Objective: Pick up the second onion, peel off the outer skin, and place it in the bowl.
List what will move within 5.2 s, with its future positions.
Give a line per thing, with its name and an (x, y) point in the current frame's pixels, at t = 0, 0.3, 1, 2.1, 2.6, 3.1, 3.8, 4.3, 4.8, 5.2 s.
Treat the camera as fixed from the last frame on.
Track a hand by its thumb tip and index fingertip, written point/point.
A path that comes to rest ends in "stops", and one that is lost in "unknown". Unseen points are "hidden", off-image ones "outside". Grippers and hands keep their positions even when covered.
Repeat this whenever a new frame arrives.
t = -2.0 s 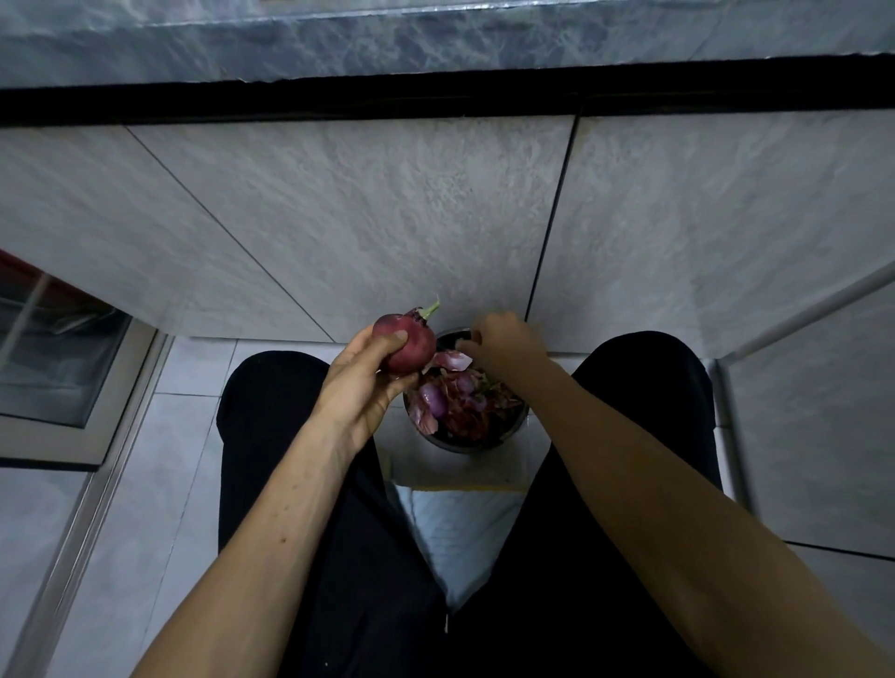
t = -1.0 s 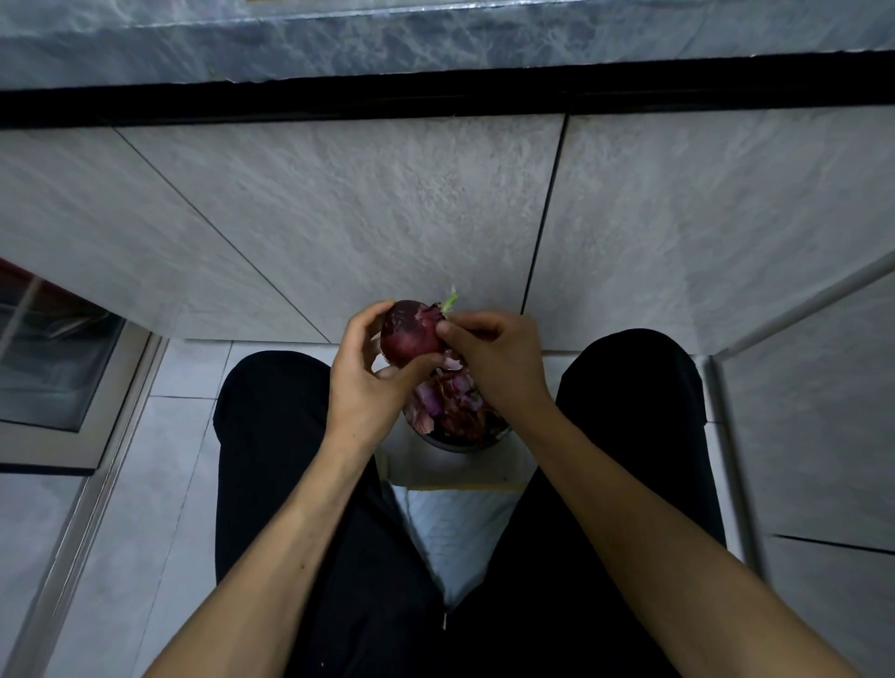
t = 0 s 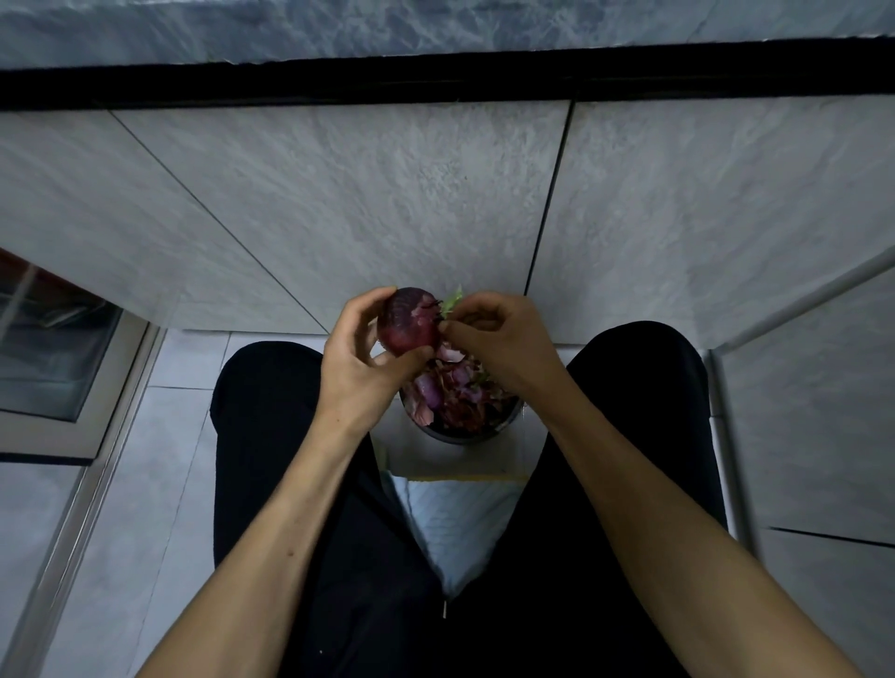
sprouted red onion: (410, 320) (413, 333) (419, 343) (411, 327) (415, 336) (419, 337) (423, 342) (426, 336) (422, 343) (413, 336)
left hand: (435, 355)/(400, 294) (422, 363)/(414, 299) (413, 355)/(421, 311) (421, 327)/(410, 298) (428, 339)/(419, 306) (428, 335)/(421, 306) (436, 346)/(425, 312) (429, 340)/(425, 306) (437, 343)/(432, 325) (424, 344)/(418, 317)
right hand: (442, 326)/(444, 317) (454, 327)/(445, 315) (450, 336)/(448, 339) (435, 320)/(441, 297) (441, 317)/(432, 305) (465, 309)/(454, 315) (462, 302)/(458, 311) (457, 306)/(450, 319) (451, 316)/(454, 329) (492, 302)/(494, 330)

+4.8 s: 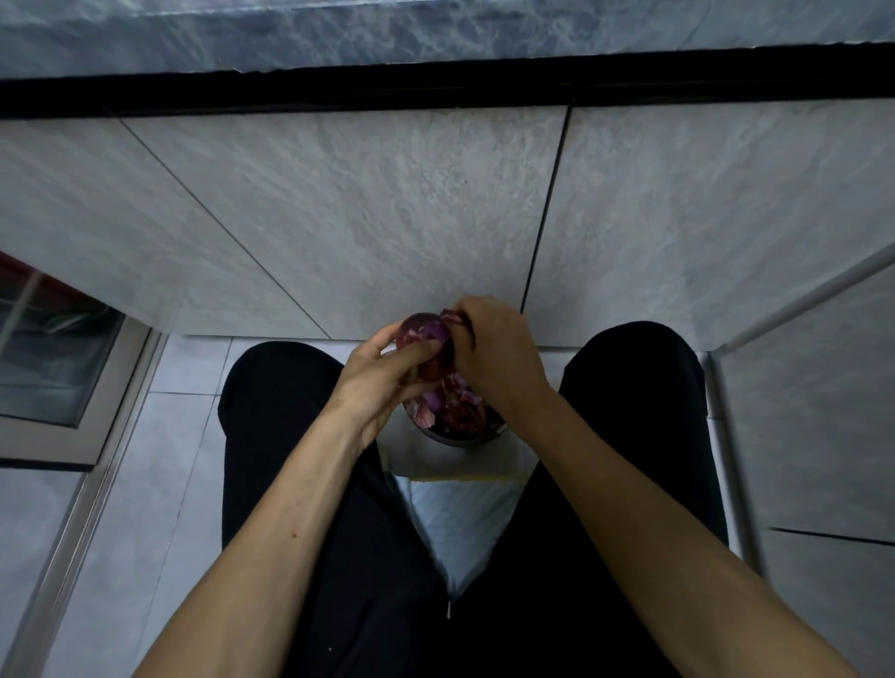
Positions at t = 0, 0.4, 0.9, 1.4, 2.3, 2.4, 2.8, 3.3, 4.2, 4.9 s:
sprouted red onion: (424, 344) (415, 336) (412, 335) (409, 328) (400, 320) (402, 320) (403, 318) (404, 314) (401, 319) (399, 324)
piece of onion skin: hidden hidden hidden hidden hidden hidden hidden (446, 304) (456, 308) (472, 335)
left hand: (439, 344)/(434, 326) (427, 344)/(420, 319) (422, 345)/(415, 317) (408, 322)/(401, 312) (400, 324)/(384, 316) (401, 324)/(385, 315) (409, 326)/(380, 315) (407, 319)/(387, 307) (388, 306)/(404, 299) (380, 304)/(405, 308)
right hand: (453, 316)/(455, 330) (493, 303)/(495, 330) (480, 331)/(478, 346) (424, 344)/(422, 305) (428, 322)/(427, 294) (425, 321)/(426, 291) (436, 324)/(437, 325) (469, 302)/(458, 307) (483, 299)/(477, 309) (495, 321)/(495, 330)

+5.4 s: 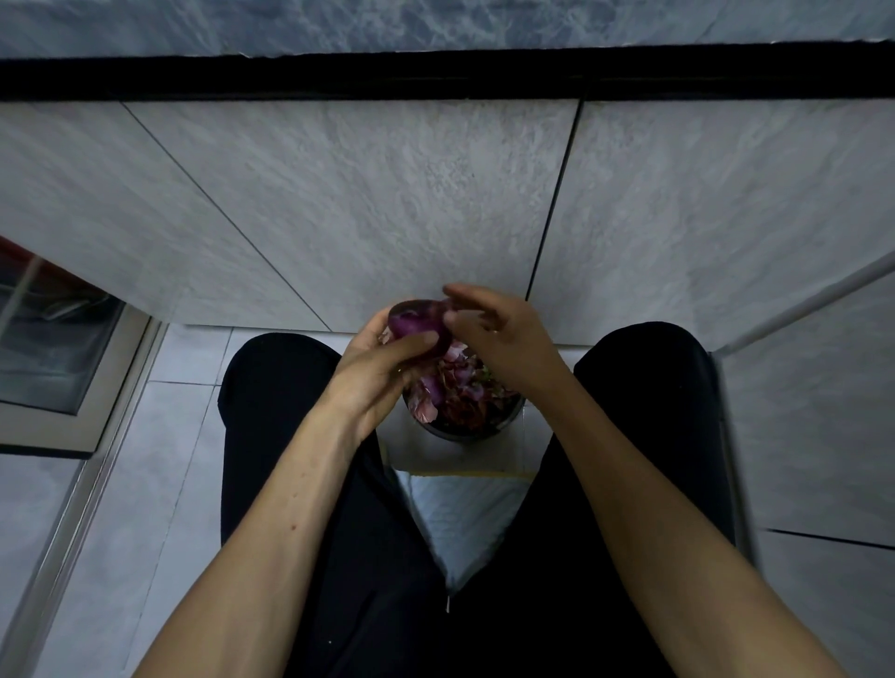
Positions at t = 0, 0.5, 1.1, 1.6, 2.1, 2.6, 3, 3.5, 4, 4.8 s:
sprouted red onion: (418, 328) (421, 321) (432, 344) (427, 343) (420, 326) (420, 314) (419, 319) (422, 321) (419, 320) (406, 316)
left hand: (438, 341)/(425, 310) (445, 354)/(408, 294) (440, 380)/(434, 311) (441, 379)/(433, 310) (452, 355)/(412, 290) (438, 351)/(410, 295) (441, 349)/(408, 291) (447, 350)/(410, 293) (437, 351)/(407, 297) (409, 339)/(401, 299)
right hand: (447, 315)/(445, 288) (441, 318)/(447, 296) (452, 341)/(472, 350) (458, 333)/(472, 346) (446, 313)/(445, 312) (484, 291)/(466, 306) (439, 311)/(450, 313) (460, 316)/(462, 324) (461, 308)/(454, 312) (476, 317)/(478, 335)

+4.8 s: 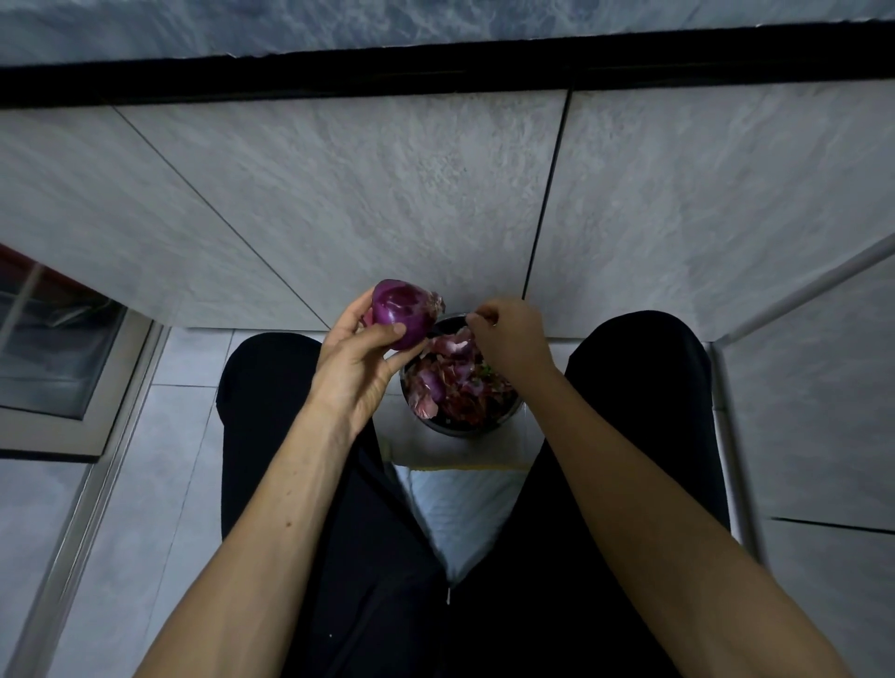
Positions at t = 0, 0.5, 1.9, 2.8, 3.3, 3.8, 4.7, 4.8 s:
sprouted red onion: (401, 312) (405, 313) (416, 322) (415, 318) (415, 327) (408, 317) (398, 314) (395, 314)
piece of onion skin: hidden hidden hidden hidden hidden (449, 283) (497, 289) (492, 299)
left hand: (404, 334)/(396, 295) (409, 339)/(396, 296) (429, 344)/(398, 294) (426, 358)/(399, 298) (439, 365)/(409, 294) (436, 350)/(397, 291) (416, 339)/(392, 291) (410, 338)/(387, 297)
right hand: (472, 312)/(475, 330) (488, 327)/(491, 338) (431, 322)/(438, 295) (440, 319)/(439, 302) (451, 334)/(457, 332) (443, 292)/(445, 299) (504, 285)/(498, 297) (498, 290)/(492, 313)

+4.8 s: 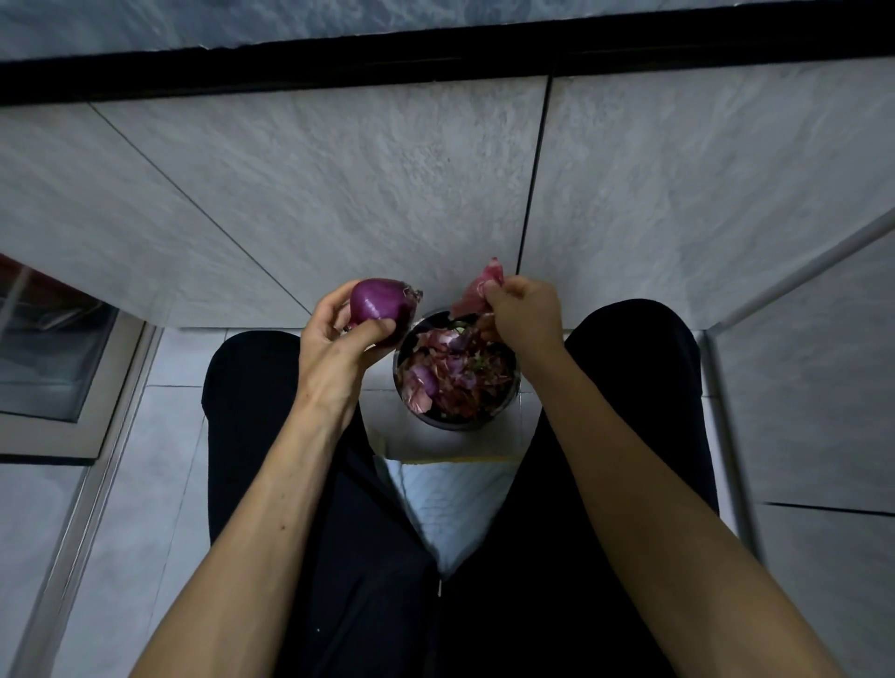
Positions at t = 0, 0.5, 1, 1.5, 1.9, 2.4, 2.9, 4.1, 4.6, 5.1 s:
sprouted red onion: (382, 308) (386, 310) (410, 303) (405, 318) (409, 327) (407, 323) (403, 319) (399, 321) (389, 313) (387, 308)
left hand: (396, 332)/(374, 292) (396, 329)/(374, 294) (415, 340)/(384, 285) (424, 361)/(394, 295) (420, 373)/(403, 301) (414, 368)/(401, 300) (432, 355)/(394, 282) (429, 354)/(389, 290) (411, 328)/(378, 289) (411, 338)/(374, 287)
right hand: (486, 282)/(481, 305) (468, 312)/(467, 319) (425, 311)/(439, 285) (425, 316)/(425, 295) (439, 326)/(436, 318) (436, 318)/(440, 315) (427, 308)/(431, 307) (432, 297)/(431, 301) (442, 286)/(439, 293) (455, 327)/(470, 332)

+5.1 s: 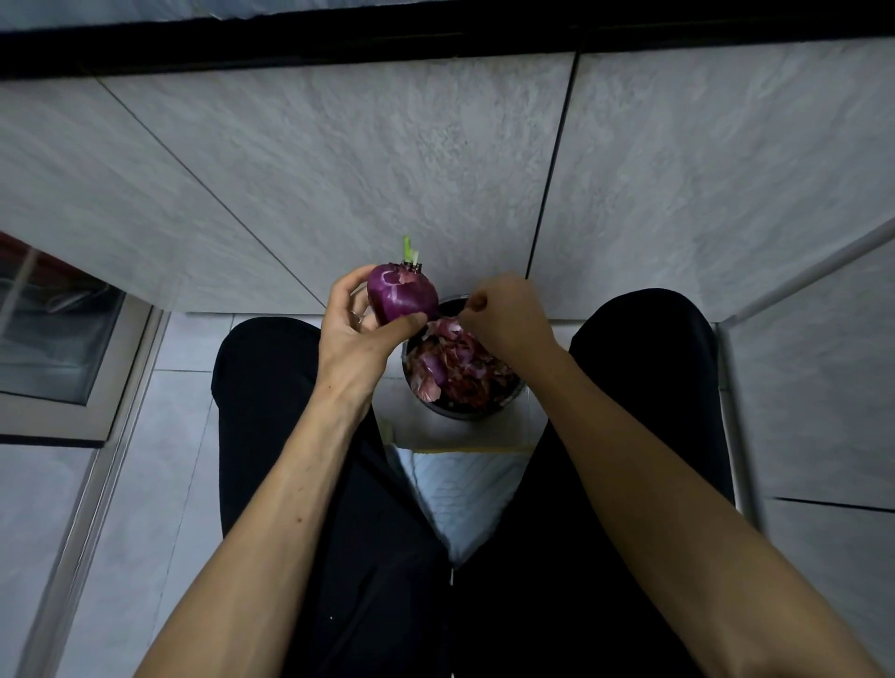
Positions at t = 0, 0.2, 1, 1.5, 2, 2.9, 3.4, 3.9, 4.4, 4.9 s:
sprouted red onion: (401, 295) (395, 295) (415, 303) (403, 300) (393, 281) (377, 259) (387, 264) (397, 270) (398, 276) (384, 283)
left hand: (425, 326)/(388, 273) (421, 323)/(382, 275) (430, 353)/(406, 275) (419, 343)/(401, 274) (404, 319)/(389, 253) (384, 292)/(374, 232) (397, 295)/(384, 240) (405, 300)/(389, 246) (413, 281)/(411, 261) (371, 269)/(391, 268)
right hand: (469, 315)/(485, 321) (457, 322)/(480, 330) (437, 294)/(438, 277) (434, 290)/(434, 296) (432, 264)/(431, 268) (411, 255)/(416, 252) (427, 277)/(426, 267) (450, 265)/(445, 264) (462, 269)/(458, 268) (481, 276)/(473, 280)

